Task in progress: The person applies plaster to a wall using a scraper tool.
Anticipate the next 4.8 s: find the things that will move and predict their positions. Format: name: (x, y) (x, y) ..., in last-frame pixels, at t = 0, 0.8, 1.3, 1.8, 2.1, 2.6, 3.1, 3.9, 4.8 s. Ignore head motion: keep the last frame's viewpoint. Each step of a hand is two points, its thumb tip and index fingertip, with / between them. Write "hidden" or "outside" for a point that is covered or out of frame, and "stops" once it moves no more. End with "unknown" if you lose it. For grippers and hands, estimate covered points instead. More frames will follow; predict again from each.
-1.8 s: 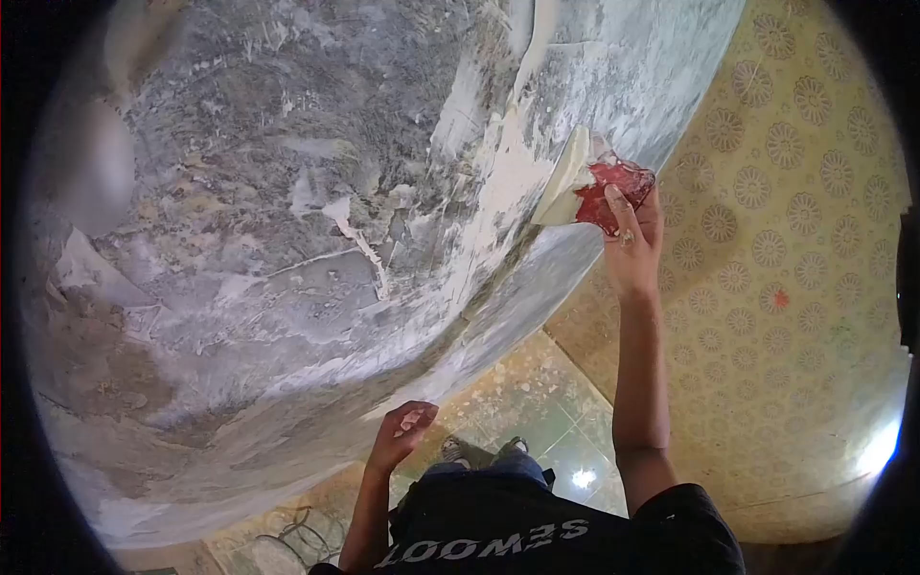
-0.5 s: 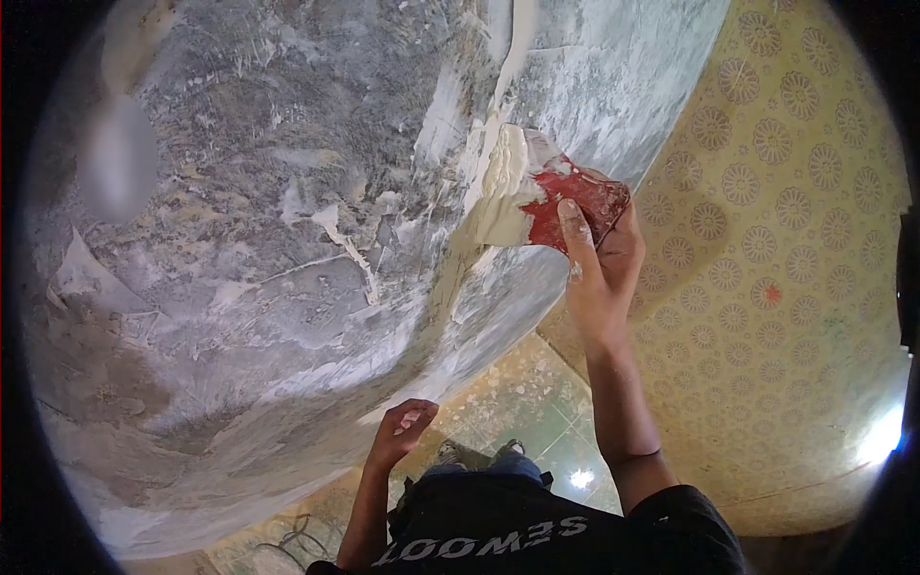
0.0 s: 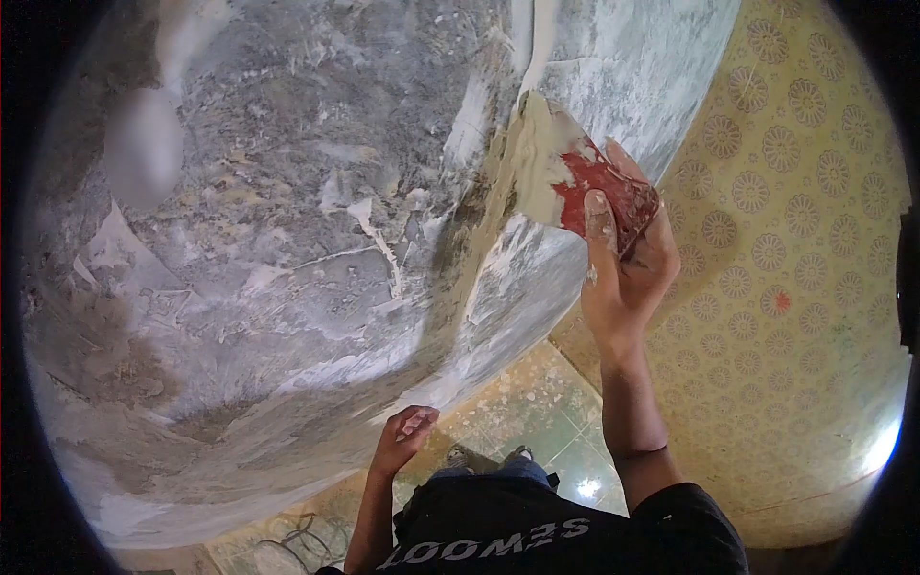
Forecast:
red plaster scraper: (578, 181) (521, 215) (498, 282) (582, 213) (570, 200) (569, 203) (543, 221) (525, 291) (531, 277)
right hand: (597, 200)/(608, 154) (516, 263)/(495, 243) (499, 324)/(478, 313) (608, 219)/(607, 193) (599, 204)/(598, 180) (595, 212)/(590, 184) (550, 261)/(545, 223) (526, 323)/(515, 301) (545, 288)/(541, 269)

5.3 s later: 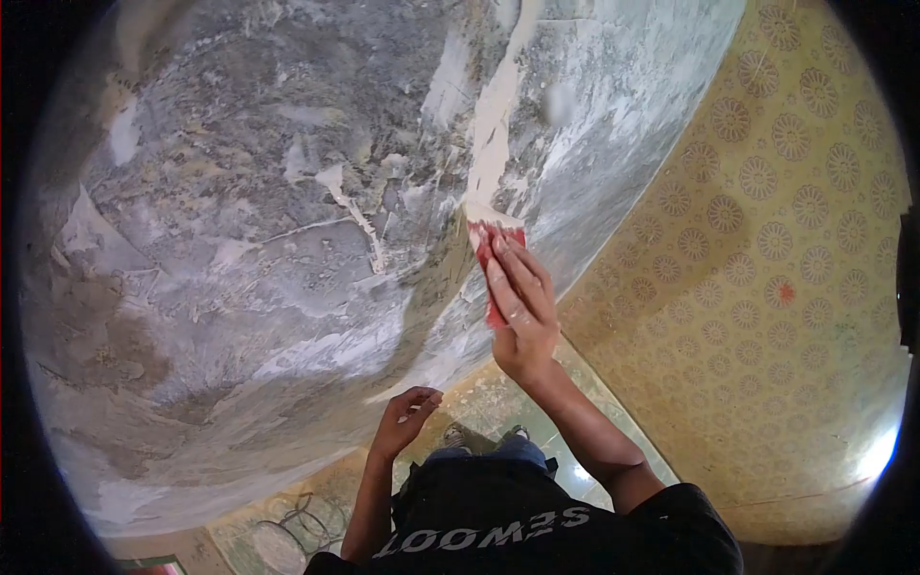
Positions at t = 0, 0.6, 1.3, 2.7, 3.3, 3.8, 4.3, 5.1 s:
red plaster scraper: (494, 249) (502, 304) (521, 264) (530, 263) (480, 302) (535, 266) (507, 275) (484, 308)
left hand: (436, 398)/(438, 398) (425, 396)/(428, 393) (435, 392)/(437, 392) (460, 397)/(460, 396) (444, 424)/(442, 422) (434, 415)/(431, 412) (437, 417)/(435, 414) (434, 427)/(433, 423)
right hand: (500, 291)/(486, 260) (493, 331)/(488, 309) (537, 265)/(528, 248) (539, 284)/(535, 259) (487, 331)/(465, 316) (546, 271)/(542, 256) (517, 280)/(510, 265) (498, 330)/(474, 315)

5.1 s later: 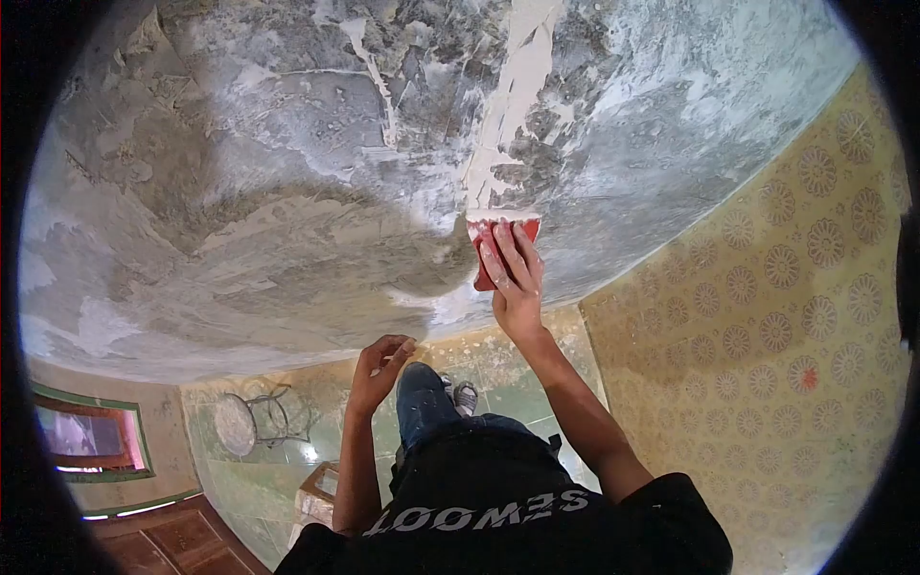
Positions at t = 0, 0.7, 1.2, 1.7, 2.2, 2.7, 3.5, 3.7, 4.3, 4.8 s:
red plaster scraper: (500, 241) (535, 236) (520, 239) (499, 244) (556, 241) (531, 230) (499, 258) (499, 268) (529, 239) (558, 205)
right hand: (507, 270)/(487, 242) (540, 241)/(538, 229) (516, 274)/(511, 247) (497, 269)/(478, 247) (568, 254)/(568, 234) (544, 239)/(538, 225) (503, 288)/(488, 255) (502, 297)/(490, 267) (537, 248)/(532, 233) (566, 215)/(564, 197)

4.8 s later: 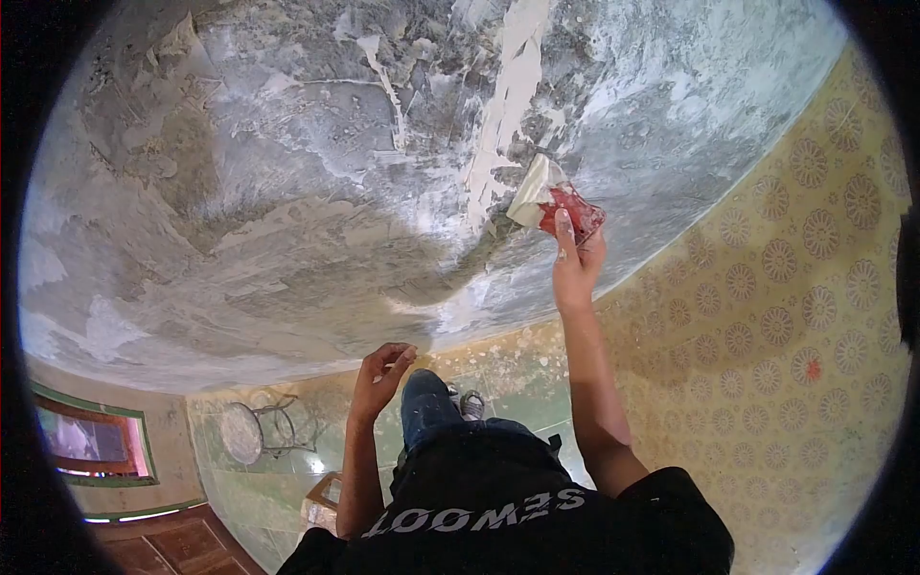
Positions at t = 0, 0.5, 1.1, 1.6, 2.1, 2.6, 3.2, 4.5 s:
red plaster scraper: (555, 204) (531, 196) outside (560, 18) (543, 124) (520, 208) (551, 220) (491, 303)
left hand: (411, 354)/(413, 352) (418, 349)/(419, 346) (408, 343)/(409, 342) (415, 335)/(414, 335) (418, 332)/(417, 330) (418, 338)/(416, 337) (414, 344)/(414, 343) (471, 306)/(484, 302)
right hand: (562, 214)/(560, 197) (546, 206)/(540, 191) outside (608, 57)/(558, 14) (569, 169)/(524, 135) (532, 247)/(501, 218) (561, 239)/(556, 208) (498, 321)/(502, 289)

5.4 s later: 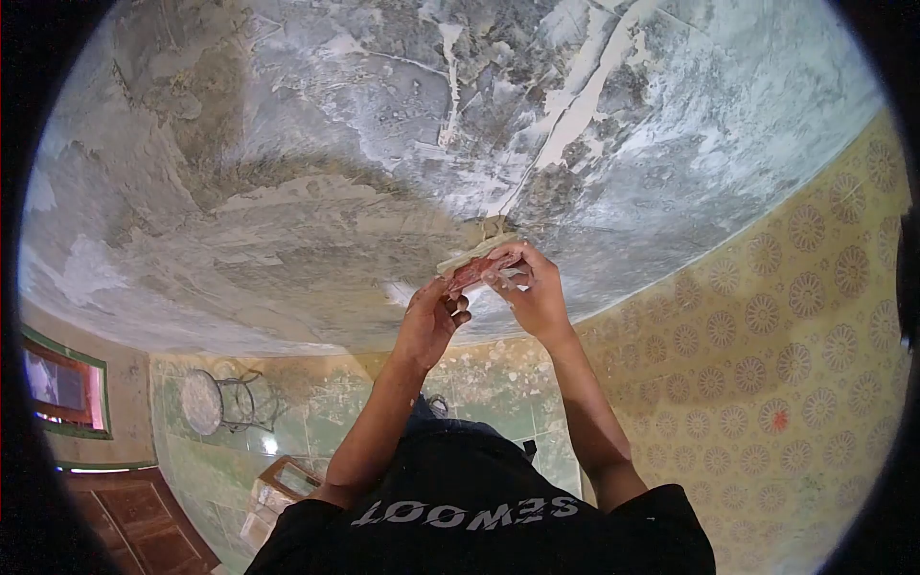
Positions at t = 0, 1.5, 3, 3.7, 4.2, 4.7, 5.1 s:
red plaster scraper: (476, 267) (473, 256) (443, 246) (436, 246) (436, 242) (439, 240) (449, 238)
left hand: (444, 274)/(453, 278) (457, 238)/(447, 249) (444, 251)/(434, 242) (438, 251)/(432, 243) (436, 245)/(432, 237) (439, 244)/(432, 236) (448, 241)/(446, 230)
right hand: (485, 281)/(491, 259) (488, 314)/(499, 266) (589, 321)/(579, 294) (591, 325)/(581, 300) (591, 322)/(581, 298) (578, 322)/(568, 297) (580, 322)/(567, 299)

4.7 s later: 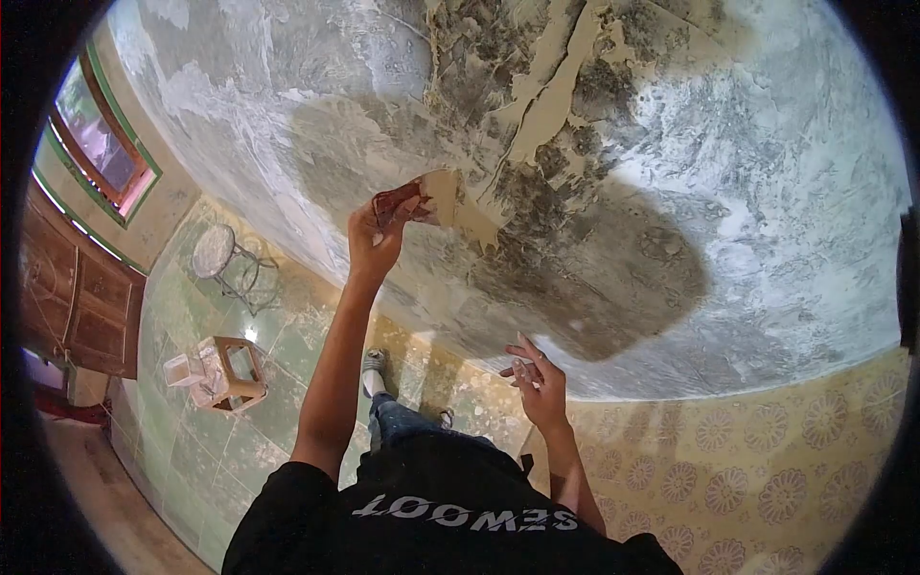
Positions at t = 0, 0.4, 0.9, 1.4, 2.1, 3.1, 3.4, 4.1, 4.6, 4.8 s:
red plaster scraper: (417, 200) (421, 200) (425, 213) (425, 290) (426, 273) (416, 200) (416, 190) (405, 11) (475, 234) (505, 305)
left hand: (413, 202)/(415, 194) (419, 201)/(424, 192) (426, 214)/(429, 204) (414, 290)/(424, 278) (399, 276)/(414, 276) (394, 179)/(405, 190) (392, 167)/(404, 182) outside/(391, 10) (413, 228)/(439, 229) (417, 292)/(446, 288)
right hand: (515, 364)/(521, 334) (517, 365)/(520, 337) (510, 369)/(514, 339) (492, 373)/(489, 353) (433, 278)/(427, 277) (429, 201)/(438, 195) (427, 189)/(440, 182) outside/(439, 4) (471, 273)/(490, 249) (508, 333)/(518, 308)

